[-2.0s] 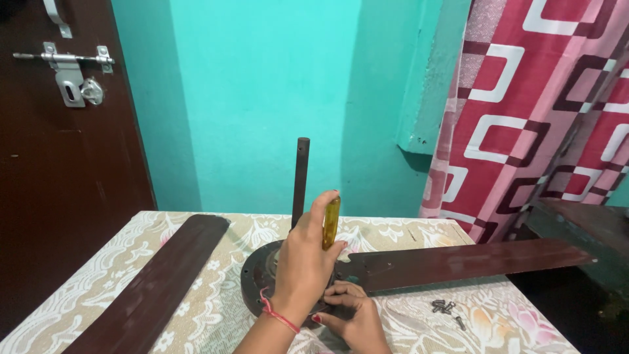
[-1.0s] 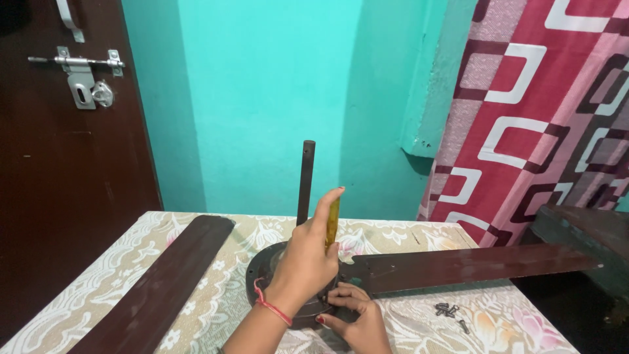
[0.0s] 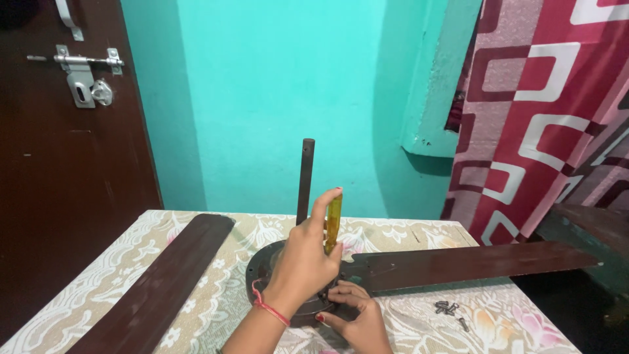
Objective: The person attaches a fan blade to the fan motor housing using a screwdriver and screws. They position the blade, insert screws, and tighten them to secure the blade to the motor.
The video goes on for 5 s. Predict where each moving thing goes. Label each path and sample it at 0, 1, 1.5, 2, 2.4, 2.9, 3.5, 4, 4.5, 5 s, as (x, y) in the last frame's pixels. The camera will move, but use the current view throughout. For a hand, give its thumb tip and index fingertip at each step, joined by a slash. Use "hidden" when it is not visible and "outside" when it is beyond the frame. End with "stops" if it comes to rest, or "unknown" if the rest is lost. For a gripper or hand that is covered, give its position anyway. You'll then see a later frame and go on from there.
left hand: (339, 245)/(335, 188) (348, 246)/(334, 186) (349, 248)/(338, 189) (342, 249)/(338, 188) (345, 246)/(335, 185) (349, 247)/(338, 188) (349, 247)/(342, 188) (332, 253)/(319, 193) (332, 237)/(322, 184) (338, 239)/(323, 183)

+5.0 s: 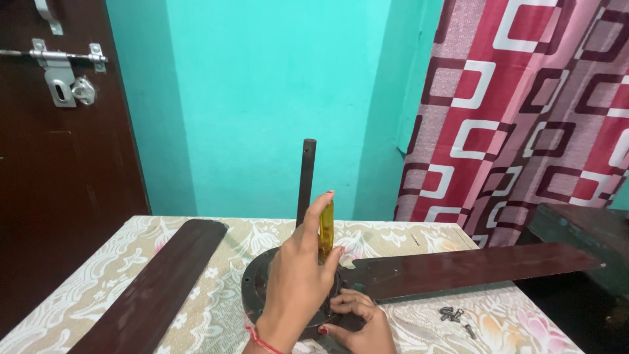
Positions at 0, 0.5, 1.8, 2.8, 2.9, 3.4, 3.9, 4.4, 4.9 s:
yellow-handled screwdriver: (326, 230) (338, 236) (340, 234) (332, 232) (333, 231) (332, 231) (340, 233) (329, 231) (325, 230)
left hand: (341, 249)/(324, 191) (350, 253)/(338, 195) (348, 253)/(338, 196) (341, 254)/(329, 193) (341, 253)/(329, 194) (342, 250)/(330, 194) (349, 253)/(336, 197) (344, 247)/(328, 196) (340, 248)/(324, 196)

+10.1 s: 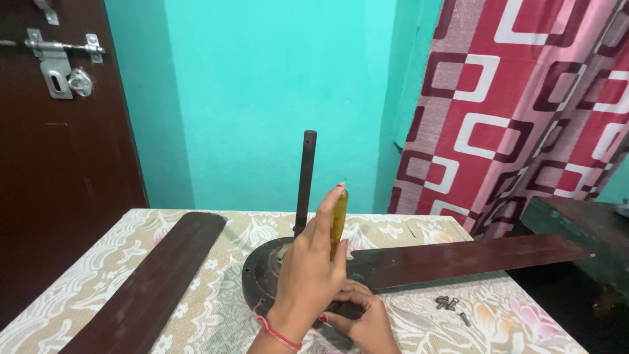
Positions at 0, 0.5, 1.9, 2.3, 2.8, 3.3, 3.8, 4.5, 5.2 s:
yellow-handled screwdriver: (338, 221) (333, 221) (320, 218) (337, 252) (319, 270) (306, 276) stops
small dark screw: hidden hidden hidden (345, 277) (331, 289) (322, 293) stops
left hand: (344, 242)/(336, 184) (341, 239)/(330, 184) (327, 235)/(317, 210) (344, 270)/(340, 270) (332, 285)/(329, 287) (319, 289)/(317, 293) stops
right hand: (325, 319)/(327, 301) (325, 318)/(328, 299) (339, 283)/(336, 278) (345, 283)/(347, 270) (331, 297)/(331, 286) (323, 305)/(319, 289) (325, 299)/(321, 289) stops

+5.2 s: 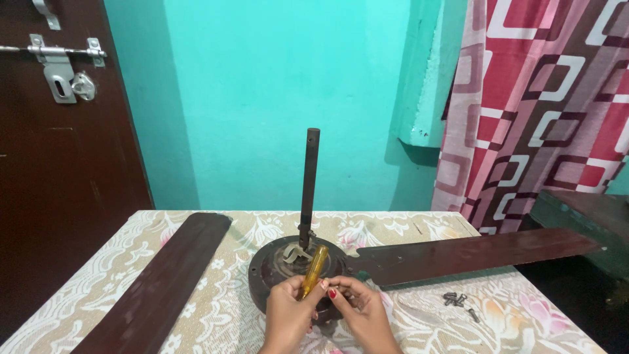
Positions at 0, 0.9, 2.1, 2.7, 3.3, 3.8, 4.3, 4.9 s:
yellow-handled screwdriver: (314, 272) (315, 273) (445, 297) (451, 297) (359, 247) (364, 266) (340, 252) (334, 223)
dark brown fan blade: (476, 254) (476, 254) (476, 254) (476, 254) (489, 249) (485, 253) (505, 289) (513, 299)
small dark screw: (328, 286) (330, 286) (460, 296) hidden hidden hidden hidden hidden
left hand: (325, 283)/(324, 287) (326, 284)/(325, 288) (447, 307)/(441, 300) (453, 308)/(446, 300) (354, 262)/(352, 251) (346, 284)/(347, 262) (341, 264)/(329, 255) (341, 236)/(332, 225)
right hand: (330, 294)/(326, 282) (334, 297)/(332, 283) (465, 298)/(466, 298) (467, 296)/(467, 297) (449, 280)/(442, 255) (392, 286)/(379, 268) (388, 303)/(378, 286) (368, 295)/(354, 266)

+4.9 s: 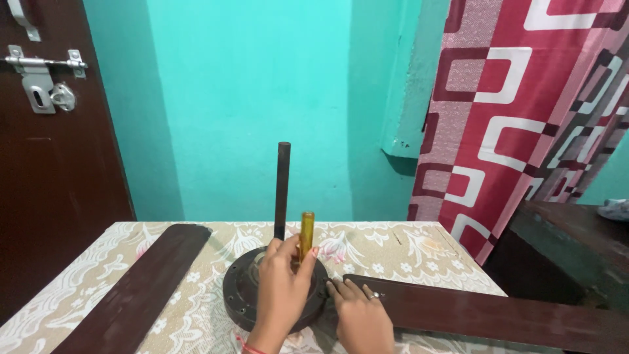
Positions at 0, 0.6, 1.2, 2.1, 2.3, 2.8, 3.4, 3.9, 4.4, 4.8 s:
yellow-handled screwdriver: (306, 239) (319, 217) (319, 214) (331, 213) (339, 214) (336, 213) (334, 214) (332, 213) (332, 211) (327, 210)
left hand: (313, 252)/(305, 241) (327, 230)/(306, 190) (335, 223)/(314, 185) (340, 221)/(329, 182) (341, 229)/(340, 179) (347, 230)/(344, 184) (340, 232)/(337, 181) (338, 231)/(334, 182) (343, 228)/(338, 176) (337, 218)/(331, 177)

